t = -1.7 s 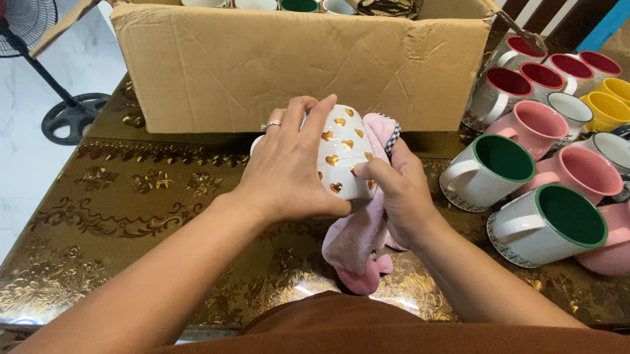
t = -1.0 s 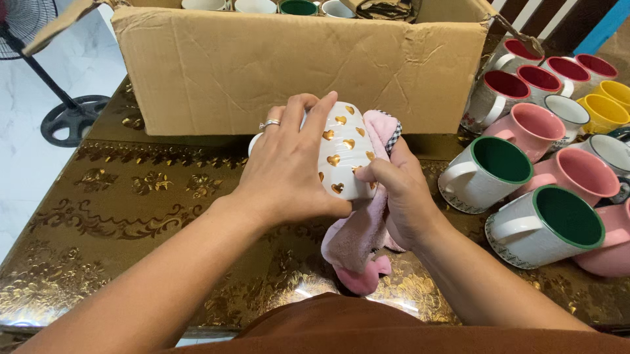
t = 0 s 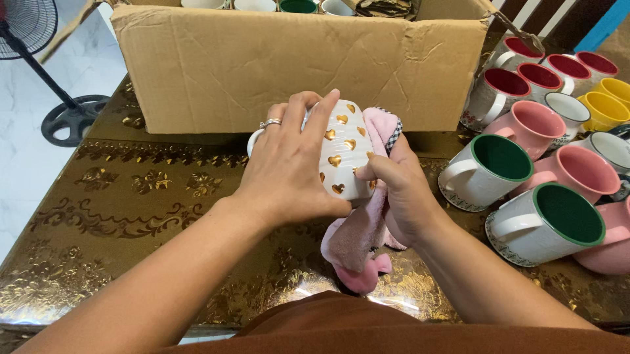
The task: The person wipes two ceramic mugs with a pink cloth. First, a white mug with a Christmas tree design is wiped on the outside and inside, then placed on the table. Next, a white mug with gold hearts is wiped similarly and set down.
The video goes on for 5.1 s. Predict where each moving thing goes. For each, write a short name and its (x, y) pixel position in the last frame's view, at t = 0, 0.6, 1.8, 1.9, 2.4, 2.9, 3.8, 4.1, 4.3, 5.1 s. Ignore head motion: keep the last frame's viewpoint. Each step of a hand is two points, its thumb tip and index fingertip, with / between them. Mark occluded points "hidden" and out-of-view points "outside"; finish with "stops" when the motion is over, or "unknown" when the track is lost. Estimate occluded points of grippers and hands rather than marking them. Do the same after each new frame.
white mug with gold hearts: (340, 152) (340, 153) (334, 154) (334, 153) (323, 154) (342, 154) (358, 152) (353, 165) (358, 161) (342, 158)
pink cloth with checkered trim: (360, 228) (360, 228) (357, 230) (357, 230) (343, 231) (359, 222) (364, 240) (362, 243) (371, 236) (364, 221)
left hand: (341, 204)/(328, 93) (341, 205)/(327, 93) (335, 207)/(322, 95) (335, 207)/(320, 96) (340, 194)/(315, 96) (340, 203)/(313, 87) (357, 210)/(323, 81) (345, 224)/(331, 104) (344, 220)/(334, 107) (343, 213)/(318, 112)
right hand: (367, 169)/(360, 121) (367, 171)/(357, 122) (360, 168)/(353, 126) (365, 164)/(355, 129) (340, 156)/(334, 124) (383, 130)/(359, 136) (379, 143)/(336, 146) (378, 157)/(339, 156) (388, 140)/(356, 143) (378, 123)/(360, 132)

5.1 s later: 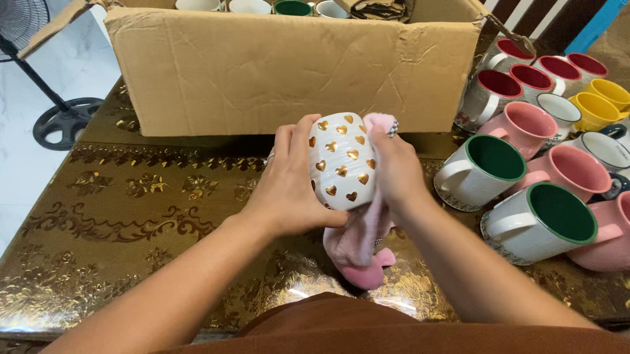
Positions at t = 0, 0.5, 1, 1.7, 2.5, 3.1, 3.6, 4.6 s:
white mug with gold hearts: (342, 161) (327, 163) (350, 155) (351, 160) (348, 154) (321, 146) (333, 155) (327, 160)
pink cloth with checkered trim: (363, 224) (355, 238) (366, 237) (368, 245) (376, 223) (349, 171) (365, 225) (364, 239)
left hand: (343, 216)/(318, 116) (342, 212)/(311, 116) (343, 212)/(316, 104) (341, 217)/(313, 107) (338, 209)/(311, 104) (339, 196)/(302, 103) (340, 205)/(303, 114) (337, 209)/(305, 115)
right hand: (376, 127)/(359, 135) (346, 150)/(345, 120) (380, 148)/(344, 152) (362, 148)/(331, 153) (406, 139)/(385, 141) (335, 181)/(325, 137) (362, 139)/(357, 118) (346, 146)/(345, 115)

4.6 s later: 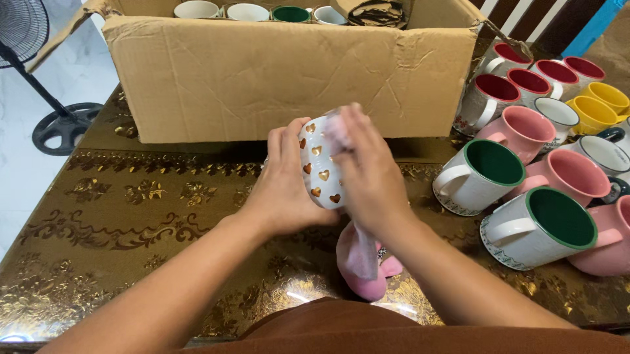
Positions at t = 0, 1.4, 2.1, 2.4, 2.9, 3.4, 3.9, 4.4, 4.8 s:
white mug with gold hearts: (324, 162) (336, 149) (341, 170) (344, 170) (333, 162) (322, 145) (319, 149) (325, 155) (317, 154)
pink cloth with checkered trim: (361, 241) (366, 221) (375, 222) (372, 218) (369, 214) (346, 204) (353, 194) (361, 227) (354, 227)
left hand: (334, 212)/(302, 118) (338, 201)/(293, 109) (337, 223)/(302, 119) (342, 226)/(319, 118) (331, 212)/(309, 116) (330, 187)/(289, 108) (320, 192)/(303, 124) (332, 198)/(285, 120) (328, 197)/(282, 121)
right hand: (342, 149)/(341, 117) (387, 139)/(354, 137) (396, 139)/(377, 141) (388, 132)/(380, 132) (363, 137)/(359, 137) (343, 204)/(339, 164) (317, 184)/(318, 139) (373, 174)/(362, 160) (354, 175)/(354, 140)

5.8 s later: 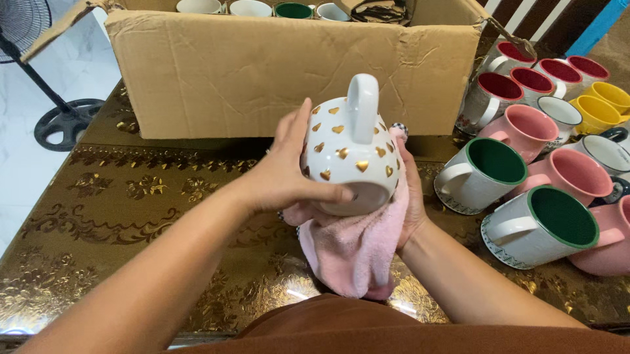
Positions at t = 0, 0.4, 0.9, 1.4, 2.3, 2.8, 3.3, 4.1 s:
white mug with gold hearts: (351, 155) (346, 165) (330, 169) (336, 169) (354, 164) (342, 170) (315, 167) (309, 168)
pink cloth with checkered trim: (361, 238) (361, 238) (353, 226) (364, 222) (368, 240) (371, 235) (355, 210) (358, 221)
left hand: (347, 192)/(301, 97) (330, 98)/(329, 132) (311, 127)/(328, 145) (307, 132)/(327, 152) (316, 114)/(318, 134) (301, 122)/(314, 136) (260, 135)/(286, 145) (251, 144)/(275, 152)
right hand: (403, 132)/(339, 135) (391, 139)/(343, 145) (349, 140)/(347, 138) (367, 134)/(349, 148) (399, 130)/(347, 136) (377, 137)/(335, 145) (367, 156)/(351, 155) (347, 192)/(341, 167)

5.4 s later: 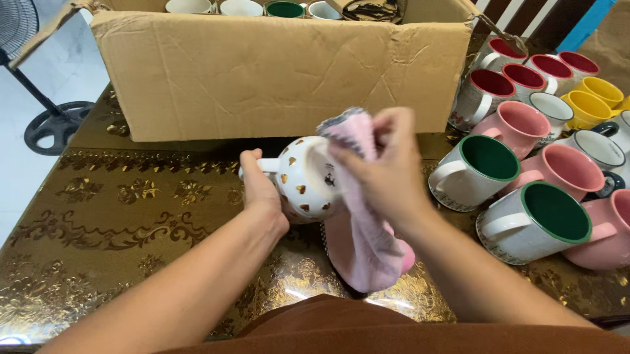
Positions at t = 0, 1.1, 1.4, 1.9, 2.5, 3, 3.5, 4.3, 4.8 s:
white mug with gold hearts: (310, 179) (312, 191) (311, 191) (317, 187) (317, 185) (304, 177) (307, 175) (294, 173) (294, 172)
pink cloth with checkered trim: (361, 211) (361, 228) (360, 228) (368, 224) (368, 221) (338, 182) (349, 228) (342, 217) (341, 215)
left hand: (256, 148)/(277, 158) (264, 153)/(279, 161) (262, 151)/(281, 159) (265, 150)/(282, 161) (267, 149)/(285, 159) (256, 144)/(286, 154) (251, 153)/(275, 160) (244, 152)/(263, 158) (238, 152)/(263, 157)
right hand: (336, 148)/(367, 132) (324, 161)/(328, 155) (322, 164)/(326, 158) (333, 149)/(337, 142) (331, 144)/(332, 136) (297, 196)/(289, 161) (329, 159)/(332, 132) (313, 177)/(311, 151) (330, 179)/(327, 166)

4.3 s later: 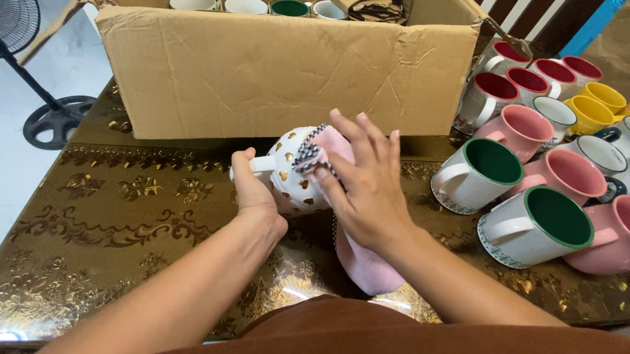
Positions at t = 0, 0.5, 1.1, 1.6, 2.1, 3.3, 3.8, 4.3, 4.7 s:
white mug with gold hearts: (298, 172) (298, 171) (329, 171) (372, 180) (386, 174) (344, 168) (358, 167) (362, 165) (365, 171)
pink cloth with checkered trim: (348, 216) (347, 214) (384, 187) (402, 223) (403, 249) (382, 218) (396, 213) (393, 226) (391, 233)
left hand: (248, 150)/(268, 157) (242, 150)/(267, 155) (311, 151)/(302, 153) (367, 164)/(348, 156) (343, 148)/(346, 138) (352, 149)/(321, 146) (340, 146)/(343, 146) (341, 141)/(352, 144) (334, 144)/(311, 120)
right hand: (319, 176)/(318, 149) (337, 178)/(333, 165) (408, 109)/(382, 116) (394, 134)/(368, 140) (407, 153)/(365, 171) (375, 138)/(378, 127) (404, 121)/(368, 131) (406, 130)/(367, 135) (408, 141)/(365, 146)

